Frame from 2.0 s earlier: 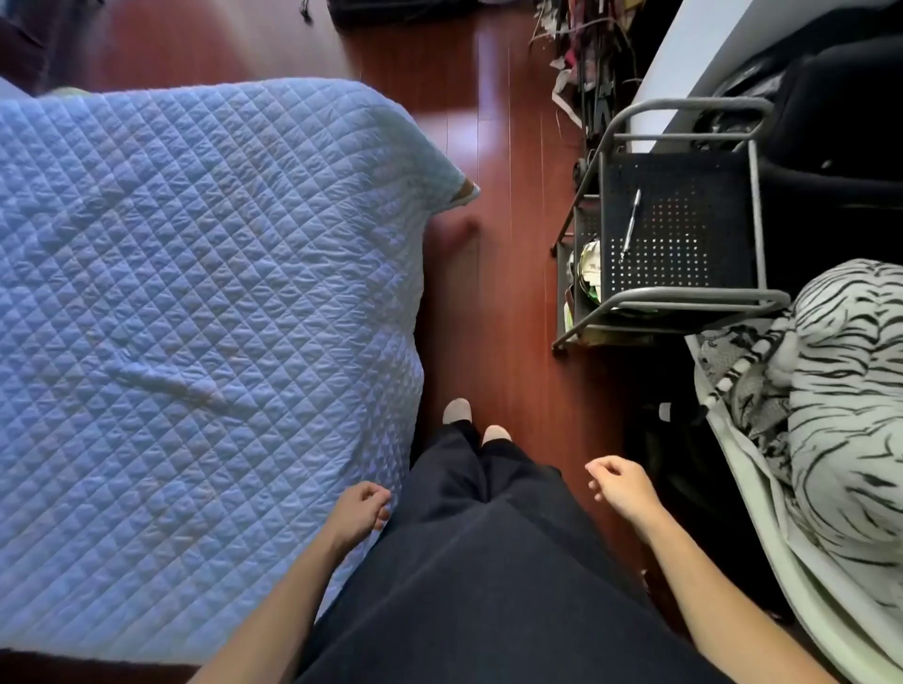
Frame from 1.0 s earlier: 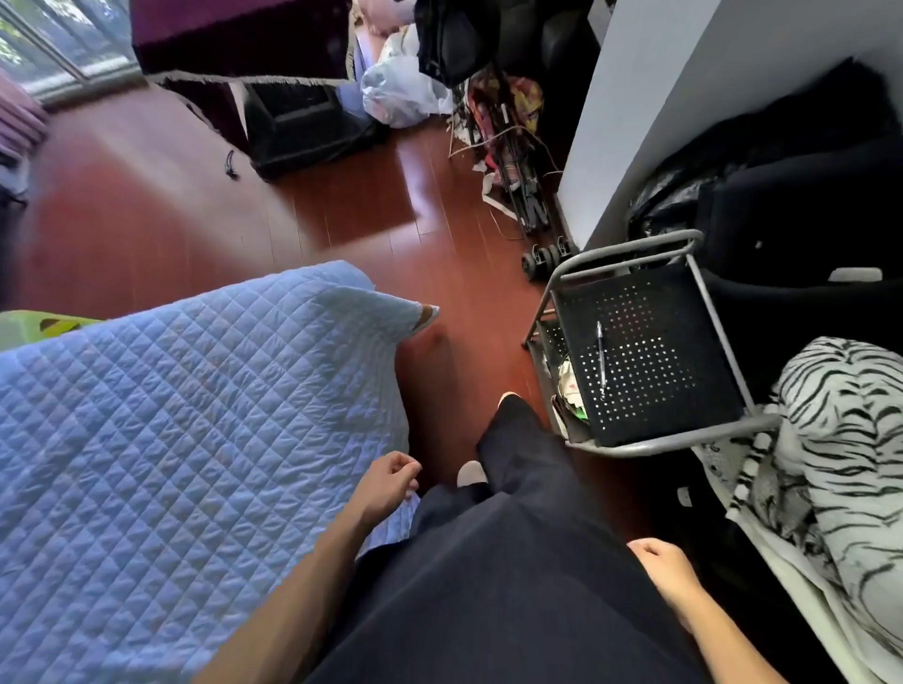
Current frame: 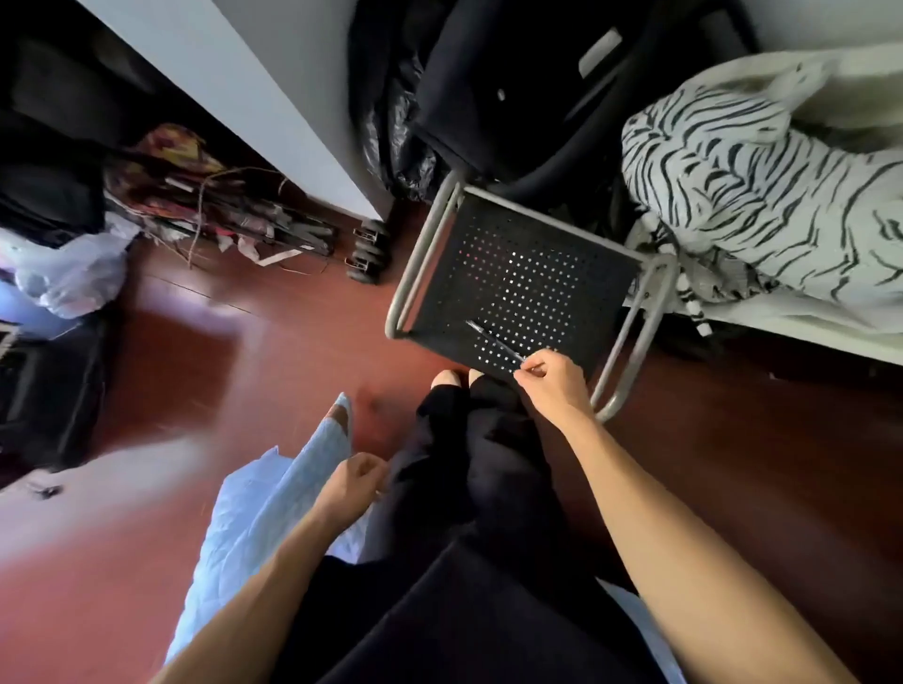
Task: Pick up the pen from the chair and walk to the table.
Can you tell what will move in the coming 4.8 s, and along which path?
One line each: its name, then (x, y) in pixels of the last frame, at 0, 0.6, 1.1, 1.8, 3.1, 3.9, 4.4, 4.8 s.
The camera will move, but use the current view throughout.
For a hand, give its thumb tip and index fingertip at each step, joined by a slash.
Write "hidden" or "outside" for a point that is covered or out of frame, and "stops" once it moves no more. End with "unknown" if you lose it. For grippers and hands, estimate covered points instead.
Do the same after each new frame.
pen barrel with black grip: (498, 344) (494, 337) (494, 342) (365, 412) outside outside outside outside
clear pen cap with clip: (476, 327) (476, 326) (477, 326) (315, 396) outside outside outside outside
left hand: (381, 475)/(381, 491) (390, 447)/(391, 457) (355, 445)/(364, 452) (323, 620)/(327, 629) (19, 557)/(9, 554) outside outside outside
right hand: (520, 378)/(521, 376) (490, 342)/(497, 336) (491, 355)/(497, 352) (348, 406)/(347, 416) outside outside outside outside

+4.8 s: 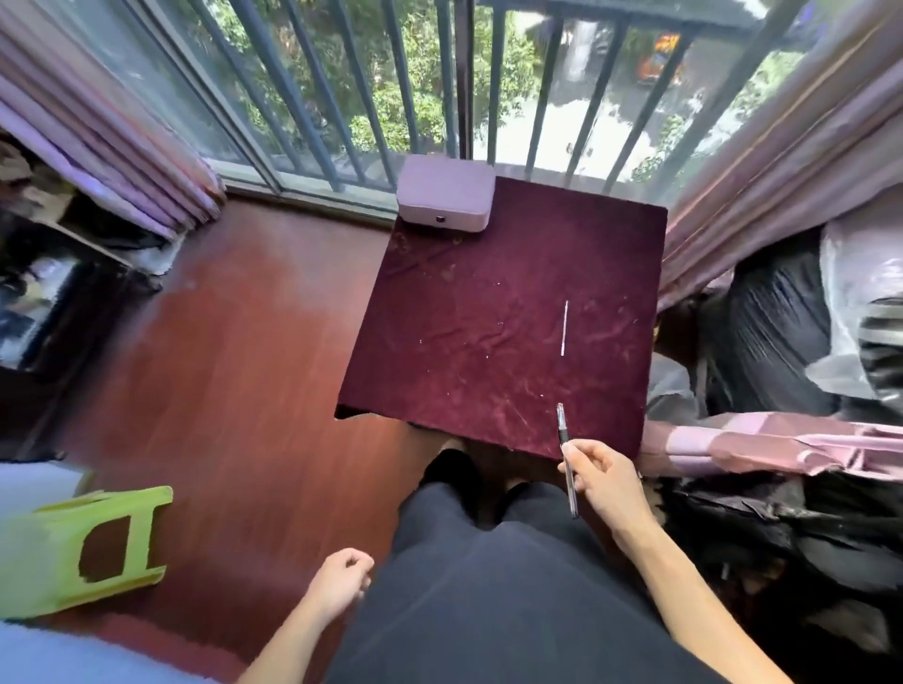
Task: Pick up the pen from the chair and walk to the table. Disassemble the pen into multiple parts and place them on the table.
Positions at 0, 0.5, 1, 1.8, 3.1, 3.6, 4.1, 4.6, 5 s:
pen barrel with black grip: (567, 464) (547, 436) (501, 392) (477, 387) (489, 360) (485, 350) (471, 337) (466, 333) (476, 339)
clear pen cap with clip: (562, 417) (553, 393) (506, 356) (485, 360) (494, 354) (492, 342) (480, 299) stops
left hand: (362, 572)/(370, 581) (413, 409)/(415, 418) (508, 369)/(513, 375) (478, 368)/(491, 372) (487, 356)/(498, 367) (485, 347)/(493, 355) (471, 337)/(479, 337) (466, 335)/(476, 333) (475, 340)/(486, 339)
right hand: (567, 448)/(560, 454) (551, 421)/(543, 425) (505, 388)/(498, 386) (499, 359)/(492, 359) (499, 361)/(495, 360) (497, 344)/(492, 345) (484, 296)/(482, 295) (484, 295)/(482, 293) (497, 317)/(492, 319)

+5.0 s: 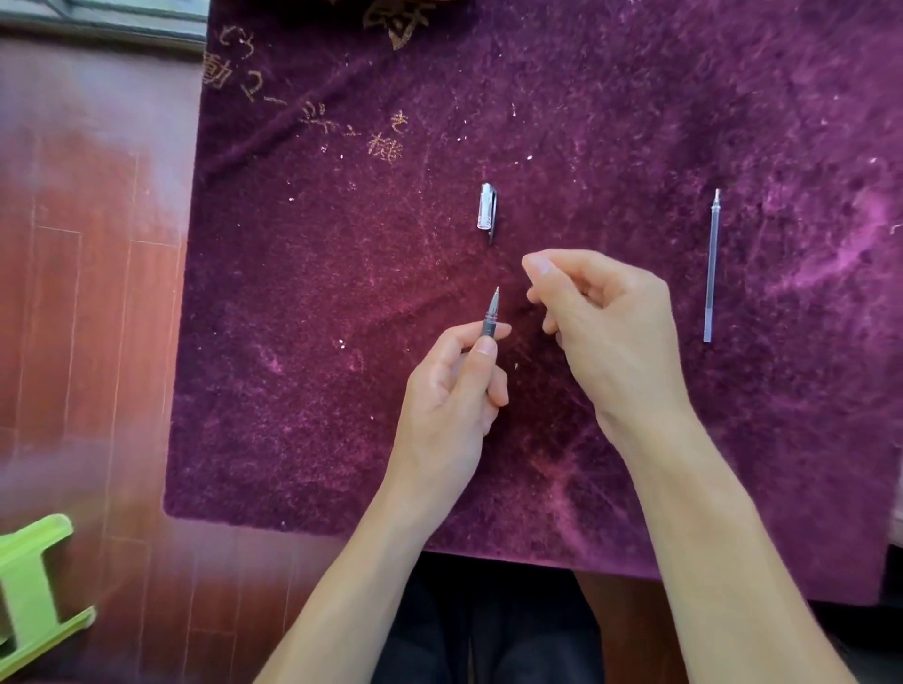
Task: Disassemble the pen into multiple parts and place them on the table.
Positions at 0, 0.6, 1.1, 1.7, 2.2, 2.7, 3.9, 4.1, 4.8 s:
pen barrel with black grip: (488, 333) (546, 392) (545, 394) (540, 405) (544, 406) (544, 407) (535, 371) (525, 356) (506, 338)
small metal pen tip cone: (494, 302) (558, 366) (558, 371) (553, 379) (556, 381) (556, 381) (561, 259) (528, 222) (518, 213)
thin pen ink refill: hidden hidden hidden hidden hidden hidden (547, 333) (536, 318) (513, 298)
left hand: (485, 339)/(515, 330) (546, 400)/(550, 397) (540, 405)/(547, 411) (532, 417)/(543, 420) (535, 415)/(549, 420) (535, 413)/(551, 417) (526, 378)/(550, 379) (518, 363)/(540, 362) (499, 345)/(520, 341)
right hand: (541, 260)/(526, 268) (559, 355)/(553, 365) (557, 357)/(552, 366) (560, 362)/(544, 379) (553, 365)/(546, 374) (555, 370)/(540, 379) (564, 266)/(560, 255) (534, 226)/(529, 216) (523, 217)/(519, 201)

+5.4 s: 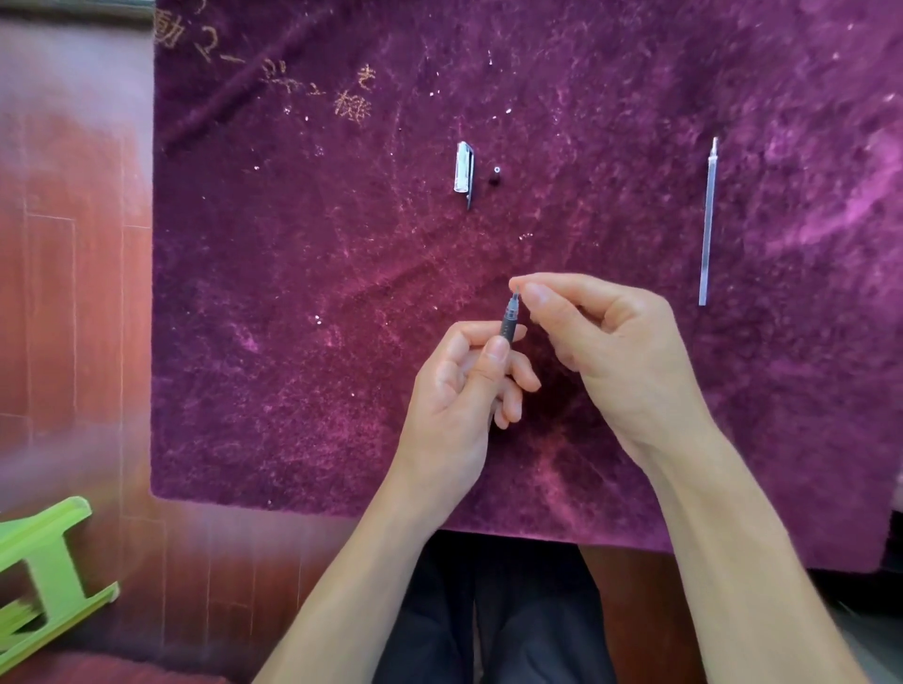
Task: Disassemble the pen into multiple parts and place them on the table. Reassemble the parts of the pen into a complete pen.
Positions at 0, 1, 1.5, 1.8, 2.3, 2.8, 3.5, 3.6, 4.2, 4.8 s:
pen barrel with black grip: (506, 333) (544, 384) (540, 365) (562, 345) (604, 323) (594, 310) (580, 308) (577, 307) (570, 319) (521, 344)
thin pen ink refill: (515, 298) (575, 311) (646, 301) (723, 320) (775, 225) (770, 227) hidden hidden hidden (773, 222)
thin pen ink refill: (708, 221) (708, 221) (708, 221) (708, 221) (708, 221) (708, 221) (712, 224) (709, 224) (704, 224) (602, 280)
left hand: (497, 340)/(520, 339) (537, 392)/(560, 389) (532, 373)/(553, 372) (559, 347)/(578, 350) (612, 314)/(625, 308) (603, 299)/(614, 294) (584, 294)/(598, 290) (580, 295)/(595, 288) (577, 308)/(591, 301) (515, 354)/(530, 352)
right hand: (539, 293)/(522, 291) (605, 249)/(590, 253) (686, 230)/(673, 239) (758, 245)/(740, 255) (798, 143)/(786, 148) (793, 144)/(788, 147) (721, 136)/(723, 152) (723, 135)/(723, 153) (735, 136)/(714, 179) (665, 218)/(638, 239)

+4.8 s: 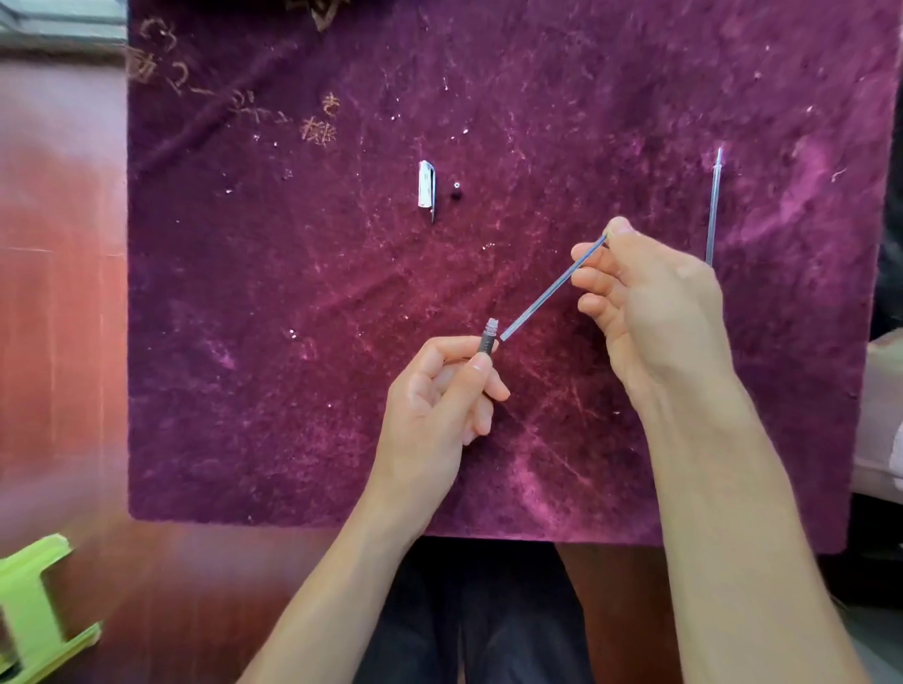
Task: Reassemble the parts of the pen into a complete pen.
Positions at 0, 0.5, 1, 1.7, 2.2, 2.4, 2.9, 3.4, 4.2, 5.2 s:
pen barrel with black grip: (485, 347) (489, 363) (493, 375) (493, 358) (495, 351) (499, 351) (459, 329) (429, 315) (476, 336) (483, 341)
small metal pen tip cone: (456, 188) (456, 188) (456, 188) (456, 188) (456, 188) (456, 188) (456, 188) (457, 189) (495, 271) (493, 299)
thin pen ink refill: (559, 283) (553, 285) (546, 284) (508, 322) (504, 323) (509, 322) (464, 290) (431, 278) (483, 300) hidden
left hand: (480, 357)/(494, 354) (481, 375)/(496, 372) (486, 389)/(498, 388) (485, 372)/(498, 368) (486, 365)/(500, 359) (490, 366)/(504, 360) (453, 344)/(467, 338) (425, 331)/(439, 324) (469, 352)/(485, 347) (477, 356)/(492, 354)
right hand: (612, 224)/(588, 244) (613, 228)/(590, 242) (590, 211)/(570, 225) (525, 294)/(514, 304) (519, 315)/(505, 322) (524, 315)/(508, 324) (485, 228)/(484, 215) (458, 191)/(457, 181) (506, 280)/(495, 268) (501, 312)/(492, 306)

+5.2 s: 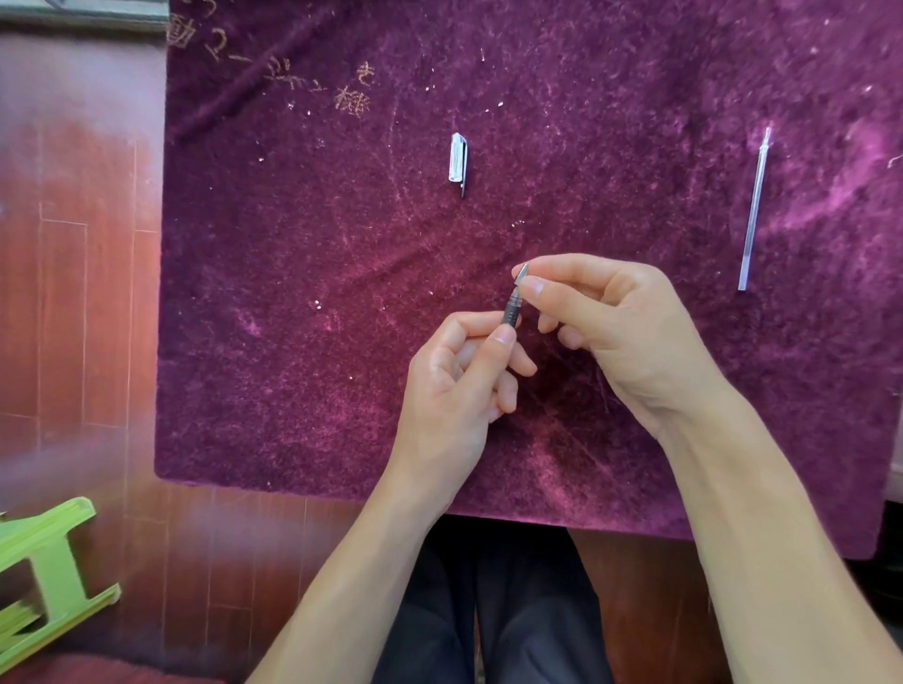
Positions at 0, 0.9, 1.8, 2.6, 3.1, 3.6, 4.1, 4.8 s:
pen barrel with black grip: (509, 317) (511, 324) (509, 319) (505, 306) (495, 298) (472, 294) (433, 290) (434, 325)
small metal pen tip cone: (522, 275) (521, 284) (516, 290) (513, 274) (503, 266) (477, 263) (432, 252) (435, 252)
left hand: (502, 332)/(518, 331) (504, 337)/(524, 335) (502, 334)/(521, 332) (496, 320)/(515, 318) (488, 310)/(507, 309) (471, 311)/(484, 300) (431, 303)/(442, 294) (437, 313)/(442, 290)
right hand: (529, 289)/(521, 282) (522, 300)/(520, 302) (519, 284)/(509, 295) (518, 273)/(494, 272) (511, 262)/(485, 266) (480, 258)/(475, 269) (457, 155)/(457, 140) (448, 148)/(450, 129)

